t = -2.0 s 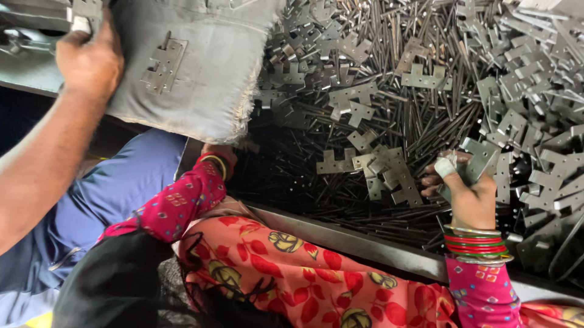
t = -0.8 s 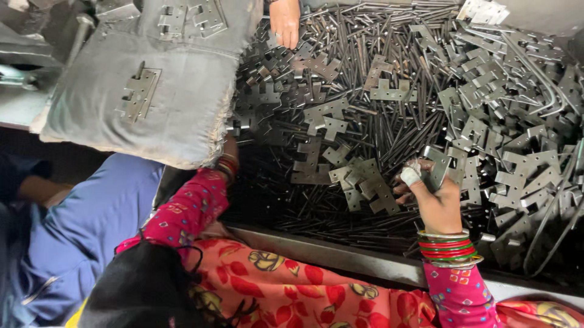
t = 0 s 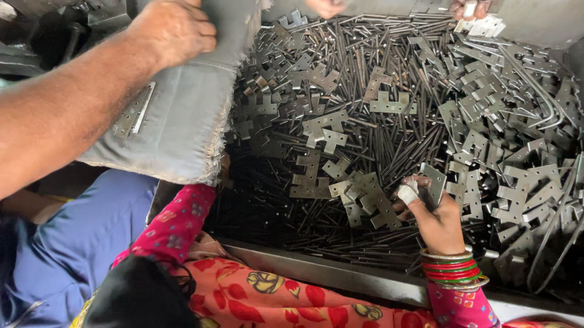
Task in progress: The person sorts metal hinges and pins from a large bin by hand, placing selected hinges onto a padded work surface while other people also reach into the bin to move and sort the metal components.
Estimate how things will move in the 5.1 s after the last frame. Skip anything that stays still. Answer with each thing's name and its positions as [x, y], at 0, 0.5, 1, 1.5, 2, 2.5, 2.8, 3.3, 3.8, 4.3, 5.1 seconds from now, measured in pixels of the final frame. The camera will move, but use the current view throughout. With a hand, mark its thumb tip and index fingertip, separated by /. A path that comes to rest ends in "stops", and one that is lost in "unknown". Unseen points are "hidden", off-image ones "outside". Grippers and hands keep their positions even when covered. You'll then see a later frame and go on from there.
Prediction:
steel hinge leaf: [432, 185] [430, 189] [430, 190] [430, 191] [430, 191] [427, 191] [426, 190] [426, 190] [423, 192] [428, 197] [424, 211]
steel hinge leaf: hidden hidden hidden hidden hidden hidden hidden hidden hidden [277, 116] [374, 210]
left hand: [206, 64]/[212, 62] [294, 153]/[286, 141] [250, 153]/[243, 138] [272, 159]/[259, 135] [271, 158]/[264, 135] [275, 151]/[259, 133] [270, 147]/[258, 127] [263, 148]/[254, 121] [250, 131]/[256, 117] [271, 134]/[277, 115] [360, 189]/[356, 182]
right hand: [407, 195]/[407, 183] [406, 195]/[403, 185] [402, 195]/[400, 186] [403, 195]/[402, 185] [403, 196]/[404, 184] [402, 197]/[402, 185] [401, 198]/[401, 186] [399, 198]/[400, 186] [397, 200]/[397, 190] [401, 202]/[403, 189] [398, 201]/[405, 191]

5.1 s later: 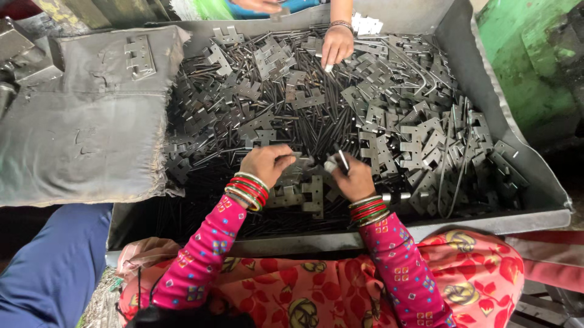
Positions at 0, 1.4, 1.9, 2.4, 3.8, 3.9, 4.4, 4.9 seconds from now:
steel hinge leaf: [341, 161] [358, 174] [320, 157] [110, 117] [122, 133] [122, 133] [122, 133] hidden
steel hinge leaf: [297, 161] [280, 142] [313, 158] [106, 118] [103, 138] [103, 138] hidden hidden
steel hinge leaf: hidden hidden hidden hidden [267, 128] [287, 139] [346, 186] [224, 96]
steel hinge leaf: hidden hidden hidden hidden [415, 175] [394, 190] [362, 189] [226, 96]
left hand: [294, 159]/[291, 156] [243, 119]/[269, 129] [309, 167]/[304, 156] [111, 128]/[91, 120] [261, 141]/[265, 121] [281, 150]/[286, 132] [351, 204]/[339, 177] [214, 122]/[210, 105]
right hand: [330, 166]/[335, 157] [353, 160]/[342, 151] [327, 170]/[326, 156] [375, 174]/[379, 160] [420, 160]/[415, 158] [396, 168]/[389, 163] [375, 170]/[354, 173] [401, 202]/[403, 183]

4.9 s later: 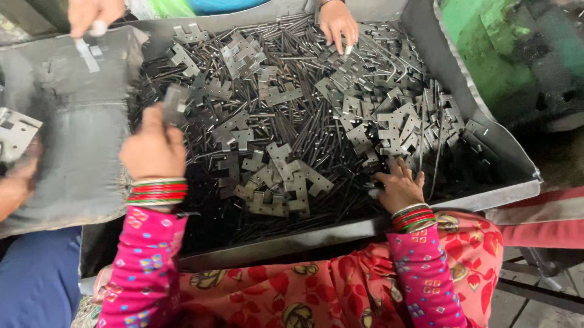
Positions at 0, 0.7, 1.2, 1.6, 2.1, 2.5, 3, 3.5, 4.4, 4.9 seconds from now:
steel hinge leaf: [175, 103] [57, 154] [57, 154] [57, 154] [57, 154] hidden hidden hidden hidden hidden
steel hinge leaf: [178, 103] [67, 153] [67, 153] [67, 153] [67, 153] hidden hidden hidden hidden hidden
steel hinge leaf: hidden hidden [283, 161] [269, 149] [254, 148] [295, 168] [111, 109] [22, 170] stops
steel hinge leaf: hidden [366, 171] [406, 154] [333, 187] [346, 177] [341, 191] [111, 109] [30, 168] stops
left hand: [170, 131]/[162, 113] [285, 185]/[279, 146] [299, 201]/[294, 185] [250, 154]/[250, 130] [245, 154]/[250, 142] [303, 181]/[302, 171] [121, 146]/[114, 144] [218, 147]/[213, 136] [308, 199]/[306, 193] [274, 150]/[280, 145]
right hand: [374, 193]/[374, 174] [378, 170]/[377, 160] [428, 145]/[418, 143] [339, 193]/[332, 184] [338, 185]/[336, 175] [340, 170]/[327, 169] [360, 195]/[362, 180] [363, 177]/[359, 172] [343, 193]/[342, 180] [387, 153]/[377, 150]

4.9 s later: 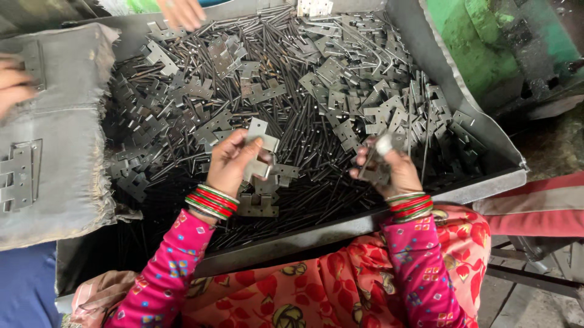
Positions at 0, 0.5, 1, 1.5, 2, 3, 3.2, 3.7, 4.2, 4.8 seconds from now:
steel hinge leaf: [260, 149] [270, 147] [5, 168] [0, 174] stops
steel hinge leaf: hidden hidden hidden [375, 144] [403, 145] [379, 140] [393, 143] [303, 169] [263, 144] outside
steel hinge leaf: hidden hidden hidden hidden hidden [277, 181] [273, 155] [298, 170] [259, 143] [133, 157]
left hand: [262, 146]/[267, 141] [261, 164]/[255, 143] outside [261, 164]/[253, 159] [284, 182]/[289, 166] [282, 175]/[275, 168] [263, 159]/[260, 147] [301, 188]/[293, 164] [255, 154]/[254, 139] [24, 159]/[12, 151]
right hand: [376, 146]/[366, 143] [323, 179]/[325, 160] [375, 154]/[374, 137] [369, 153]/[375, 138] [420, 123]/[410, 129] [367, 144]/[367, 135] [399, 129]/[393, 128] [309, 172]/[297, 161] [379, 169]/[390, 156] [365, 167]/[384, 159]

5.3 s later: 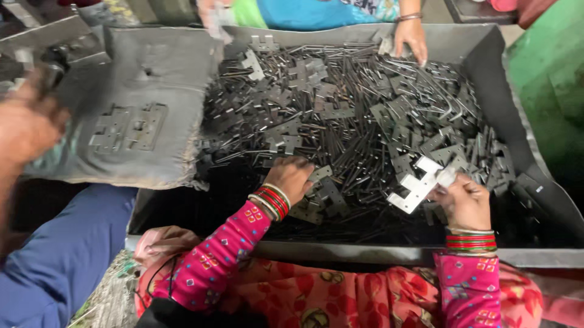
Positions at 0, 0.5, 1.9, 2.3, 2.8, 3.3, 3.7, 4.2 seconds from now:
steel hinge leaf: [415, 185] [372, 192] [354, 172] [322, 154] [131, 110] [130, 133] stops
steel hinge leaf: hidden hidden hidden hidden hidden [457, 173] [361, 203] [397, 185]
left hand: [309, 181]/[308, 166] [309, 186]/[315, 170] [330, 188]/[332, 172] [306, 169]/[309, 146] [133, 118]/[129, 116] [321, 194]/[328, 181] [333, 208]/[335, 205] [321, 171]/[317, 163]
right hand: [446, 178]/[439, 174] [369, 198]/[372, 191] [413, 181]/[427, 174] [417, 180]/[421, 173] [411, 179]/[410, 173] [499, 172]/[459, 162] [362, 213]/[365, 200] [379, 200]/[378, 194]

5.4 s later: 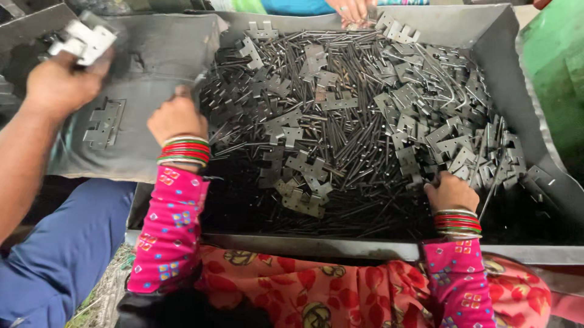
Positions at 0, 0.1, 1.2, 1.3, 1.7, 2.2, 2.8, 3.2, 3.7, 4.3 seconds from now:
steel hinge leaf: [196, 84] [153, 85] hidden hidden [104, 124] [104, 124] [104, 124] [104, 124] hidden hidden
steel hinge leaf: [193, 86] [151, 86] hidden hidden [95, 127] [95, 127] [95, 127] [95, 127] hidden hidden
steel hinge leaf: hidden hidden [328, 194] [325, 185] [328, 176] [320, 138] [304, 132] [250, 131] [184, 130] [102, 128]
steel hinge leaf: hidden hidden [411, 180] [380, 179] [352, 192] [420, 180] [307, 132] [254, 131] [190, 129] [110, 127]
left hand: [192, 112]/[183, 101] [152, 103]/[148, 99] [324, 196]/[324, 182] [325, 182]/[325, 166] [317, 166]/[321, 161] [305, 155]/[312, 131] [286, 152]/[286, 140] [149, 98]/[131, 82] [317, 185]/[321, 174] [315, 166]/[312, 164]
right hand: [425, 186]/[439, 185] [422, 181]/[435, 179] [413, 169]/[403, 154] [369, 187]/[374, 178] [355, 203]/[359, 197] [428, 162]/[413, 158] [360, 183]/[365, 167] [402, 170]/[410, 154] [390, 188]/[392, 177] [356, 209]/[358, 200]

